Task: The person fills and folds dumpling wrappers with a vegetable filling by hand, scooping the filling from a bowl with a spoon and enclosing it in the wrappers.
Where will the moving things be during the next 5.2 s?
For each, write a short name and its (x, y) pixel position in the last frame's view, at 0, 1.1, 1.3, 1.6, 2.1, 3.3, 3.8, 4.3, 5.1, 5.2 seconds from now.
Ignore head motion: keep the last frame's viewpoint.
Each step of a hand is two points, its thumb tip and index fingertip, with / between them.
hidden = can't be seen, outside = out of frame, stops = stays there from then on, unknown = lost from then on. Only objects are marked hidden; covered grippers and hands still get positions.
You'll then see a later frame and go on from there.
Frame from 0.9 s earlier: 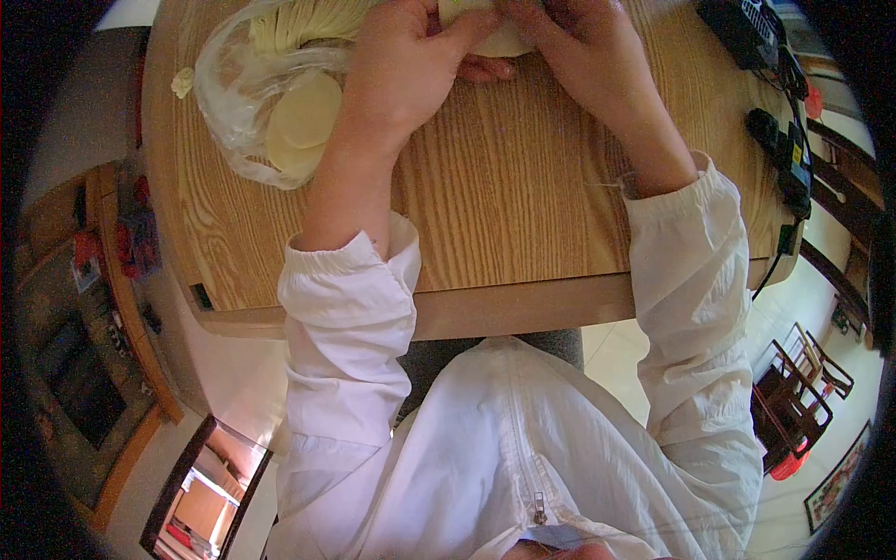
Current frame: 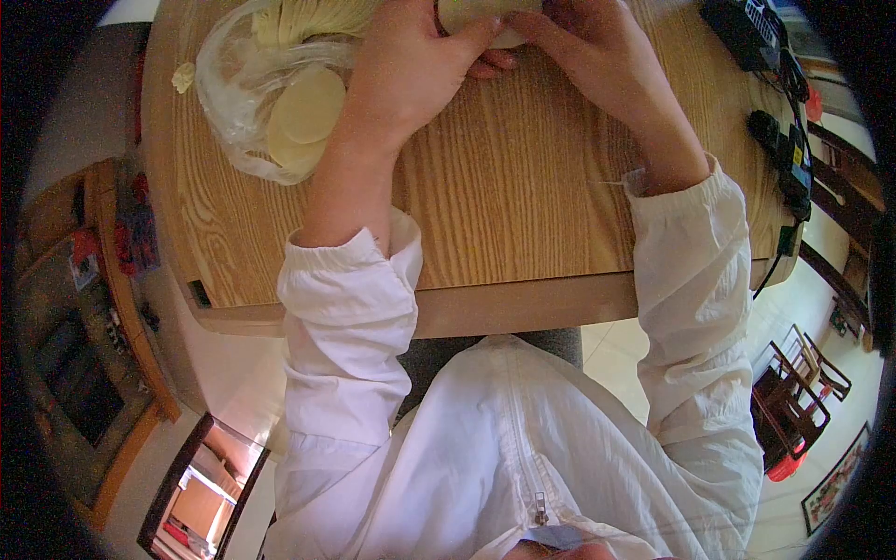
round pale dumpling wrapper: (489, 14) (486, 15) (487, 11) (494, 17) (500, 20) (500, 30) (502, 37) stops
left hand: (504, 4)/outside (506, 21)/outside (505, 6)/(506, 2) (492, 6)/(498, 16) (499, 2)/(508, 18) outside/(504, 26) (480, 5)/(467, 42) (486, 1)/(480, 31) stops
right hand: (515, 11)/outside (509, 13)/outside outside (519, 4)/(525, 8) (517, 7)/(516, 10) outside/(515, 2) stops

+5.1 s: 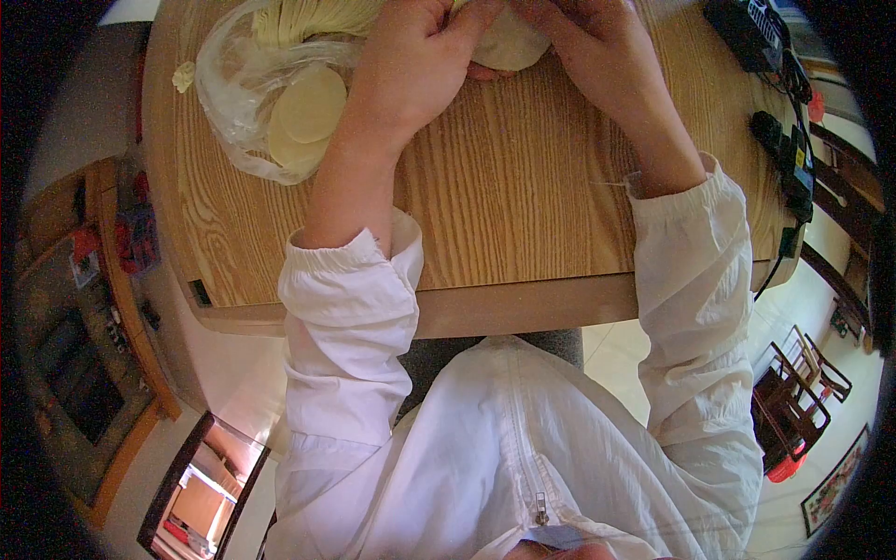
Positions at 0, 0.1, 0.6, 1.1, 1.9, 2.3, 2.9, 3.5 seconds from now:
left hand: (485, 1)/(483, 33) (484, 3)/(480, 35) outside/(501, 14) outside/(496, 26) outside/(508, 11) outside/(507, 10) outside/(493, 25) outside/(502, 22)

